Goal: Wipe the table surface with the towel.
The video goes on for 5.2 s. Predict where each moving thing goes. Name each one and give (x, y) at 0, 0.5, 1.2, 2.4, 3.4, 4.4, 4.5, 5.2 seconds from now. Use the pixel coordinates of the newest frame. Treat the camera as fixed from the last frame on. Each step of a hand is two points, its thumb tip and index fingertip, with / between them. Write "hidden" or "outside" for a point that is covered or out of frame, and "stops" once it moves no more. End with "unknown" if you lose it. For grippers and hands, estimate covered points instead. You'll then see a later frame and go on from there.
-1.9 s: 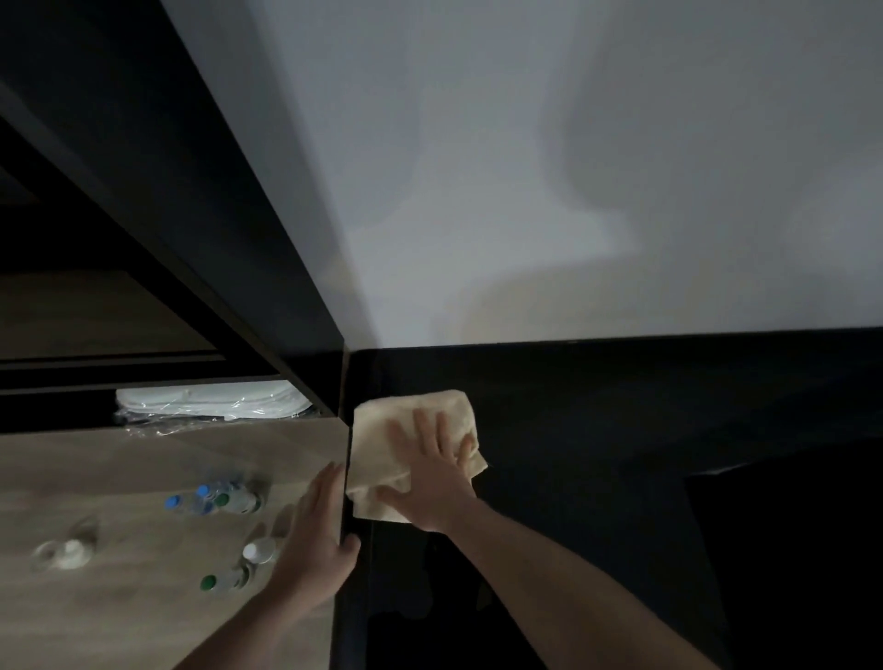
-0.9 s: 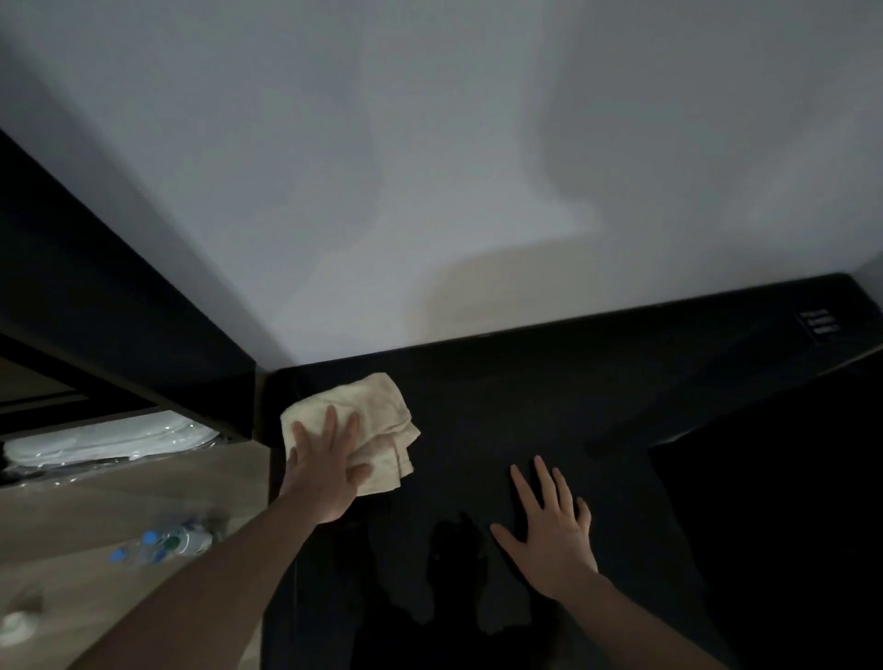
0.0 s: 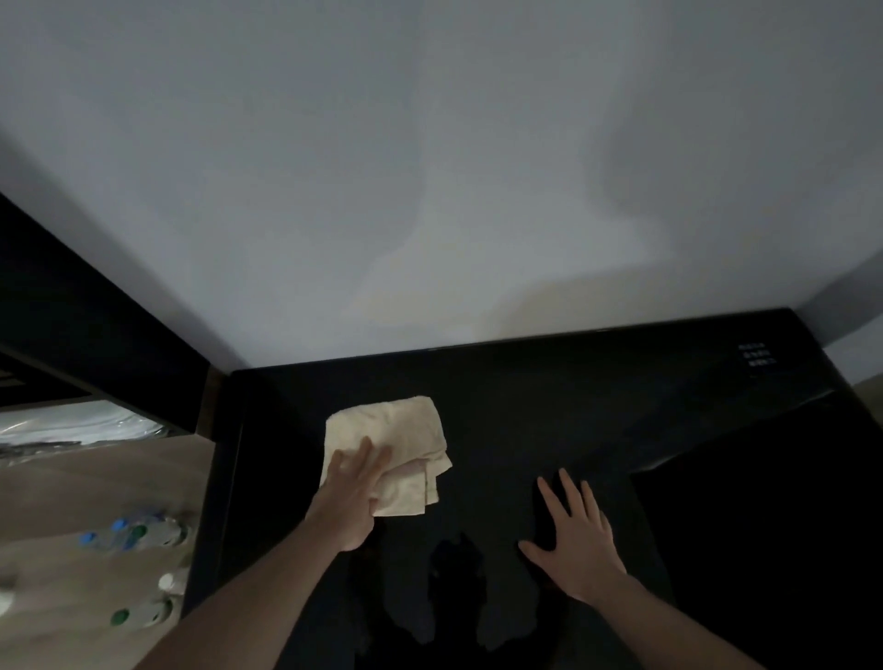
cream towel: (385, 456) (401, 447) (566, 435) (730, 396) (809, 373) (825, 397) (825, 397) (760, 340)
left hand: (370, 500)/(383, 444) (399, 476)/(403, 423) (559, 465)/(554, 414) (737, 436)/(726, 381) (699, 460)/(642, 396) (693, 459)/(643, 390) stops
right hand: (516, 537)/(542, 472) (576, 515)/(594, 452) (709, 496)/(709, 434) (862, 462)/(864, 409) (788, 390)/(802, 344) (801, 406)/(823, 370) (801, 404)/(824, 369) (732, 338)/(746, 313)

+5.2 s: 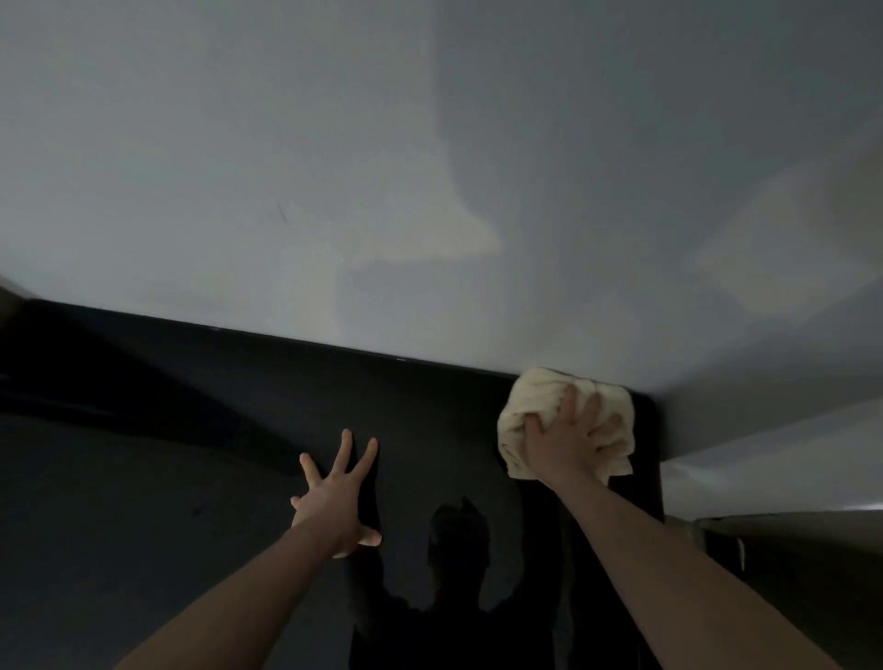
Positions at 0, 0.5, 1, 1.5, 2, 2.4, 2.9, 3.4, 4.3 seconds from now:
cream towel: (566, 427) (541, 436) (590, 438) (540, 424) (335, 395) (345, 405) (389, 401) (262, 380) (11, 337)
left hand: (379, 542)/(374, 438) (379, 541)/(377, 439) (377, 540)/(372, 438) (334, 532)/(332, 446) (100, 488)/(106, 405) (86, 493)/(98, 405) (87, 490)/(102, 402) (57, 468)/(87, 394) outside
right hand: (529, 414)/(570, 389) (515, 428)/(551, 390) (558, 420)/(601, 399) (498, 417)/(542, 392) (296, 385)/(344, 357) (308, 399)/(365, 367) (355, 392)/(405, 369) (229, 369)/(281, 351) outside/(26, 302)

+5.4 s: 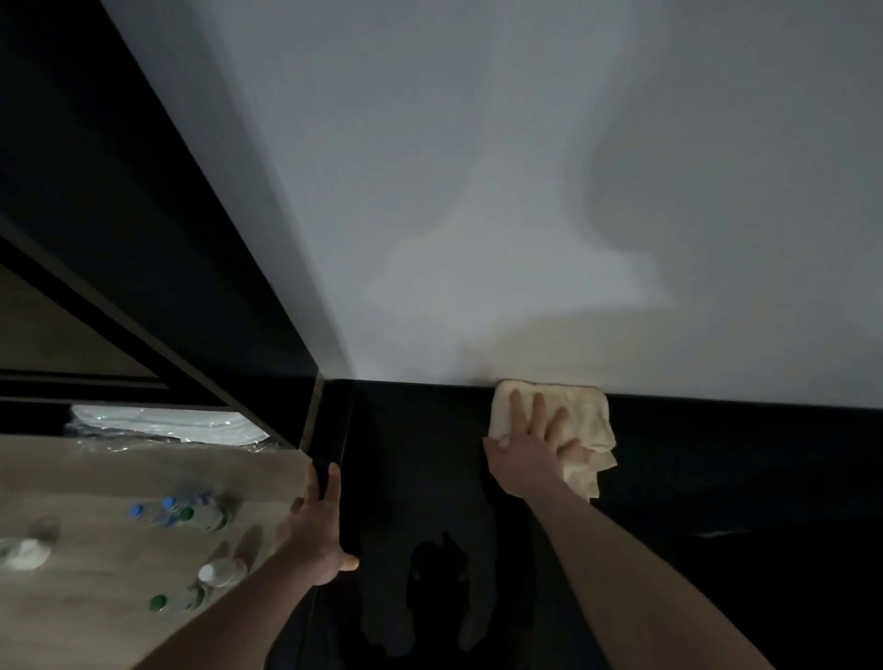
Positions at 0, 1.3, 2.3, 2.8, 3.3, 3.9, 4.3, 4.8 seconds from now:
cream towel: (550, 437) outside outside outside outside outside outside outside
left hand: (359, 552)/(329, 453) (712, 548)/(682, 448) (828, 602)/(801, 522) outside outside outside outside outside
right hand: (488, 433)/(518, 392) (862, 453)/(875, 416) outside outside outside outside outside outside

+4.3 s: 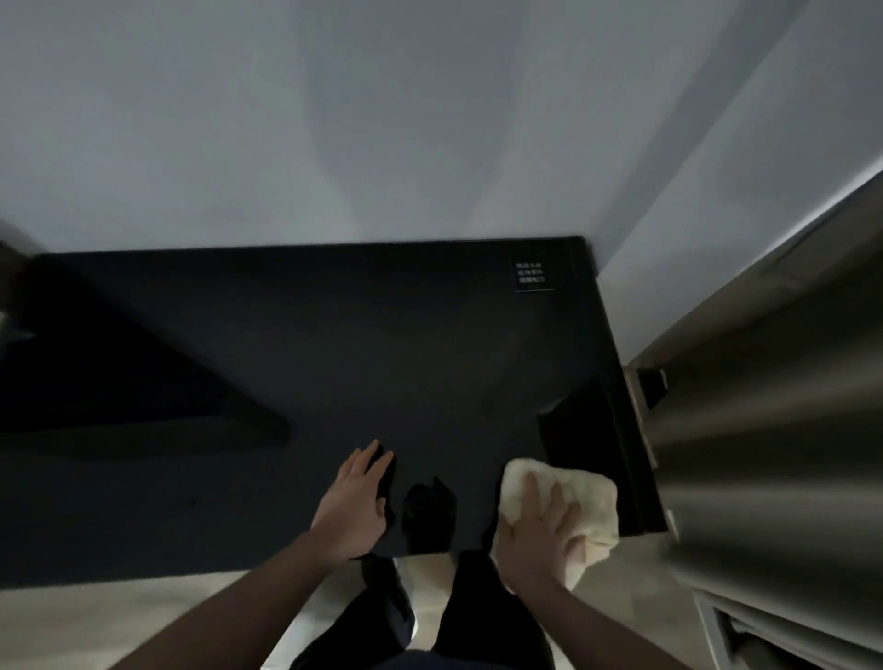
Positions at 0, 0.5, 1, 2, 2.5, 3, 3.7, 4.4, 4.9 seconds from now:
cream towel: (557, 519) (426, 521) (353, 516) outside outside outside (35, 305) (26, 330) outside
left hand: (379, 494)/(384, 445) (420, 522)/(425, 476) (326, 533)/(346, 468) outside outside outside (51, 288)/(26, 282) (40, 325)/(30, 295) outside
right hand: (498, 512)/(534, 473) (468, 481)/(474, 445) (413, 486)/(422, 436) (154, 508)/(177, 449) (83, 495)/(117, 436) (35, 460)/(78, 410) (29, 454)/(127, 429) outside/(59, 424) outside

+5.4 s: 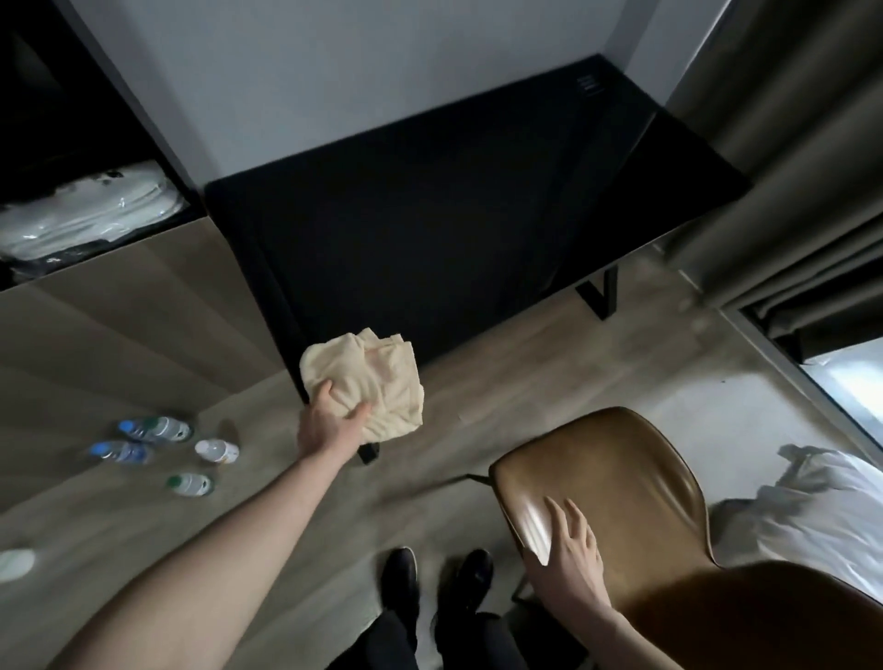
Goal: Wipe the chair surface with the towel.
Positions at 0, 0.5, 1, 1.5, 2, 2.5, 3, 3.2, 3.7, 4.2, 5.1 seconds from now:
cream towel: (363, 385) (524, 514) (571, 510) (558, 504) (526, 495) (538, 519) (554, 525) (582, 528) (584, 527) (556, 515) (534, 486)
brown leather chair: (614, 525) (614, 525) (614, 525) (615, 509) (574, 474) (580, 499) stops
left hand: (370, 400)/(331, 382) (528, 525)/(524, 466) (548, 497)/(536, 474) (520, 469)/(502, 457) (478, 477)/(462, 475) (490, 525)/(477, 496) (498, 527)/(487, 501) (499, 529)/(488, 503) (499, 529)/(487, 502) (500, 527)/(489, 498) (523, 526)/(489, 497)
right hand: (521, 547)/(547, 495) (585, 585)/(605, 538) (595, 545)/(612, 511) (545, 503)/(577, 486) (510, 499)/(528, 463) (541, 529)/(539, 496) (531, 530)/(535, 491) (560, 531)/(563, 492) (559, 527)/(567, 493) (536, 519)/(537, 485) (509, 495)/(508, 462)

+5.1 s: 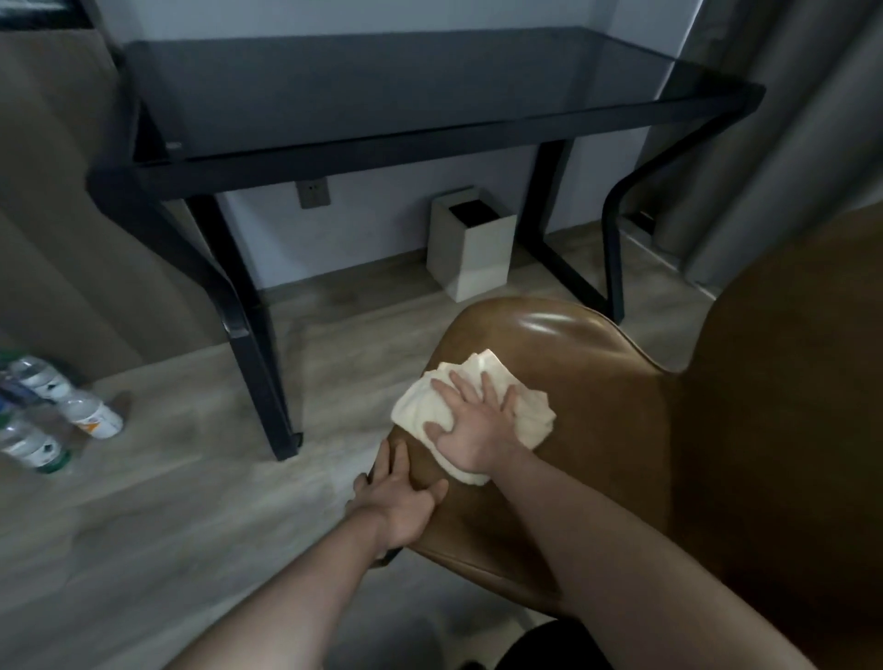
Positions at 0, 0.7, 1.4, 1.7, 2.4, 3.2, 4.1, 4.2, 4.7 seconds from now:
cream towel: (472, 414) (564, 463) (496, 352) (519, 436) (544, 366) (588, 452) (605, 472) (605, 487) (630, 370)
right hand: (426, 420)/(435, 377) (508, 453)/(537, 409) (458, 359)/(467, 324) (478, 441)/(488, 393) (506, 368)/(520, 333) (538, 444)/(564, 404) (555, 464)/(582, 424) (554, 485)/(582, 440) (586, 371)/(618, 342)

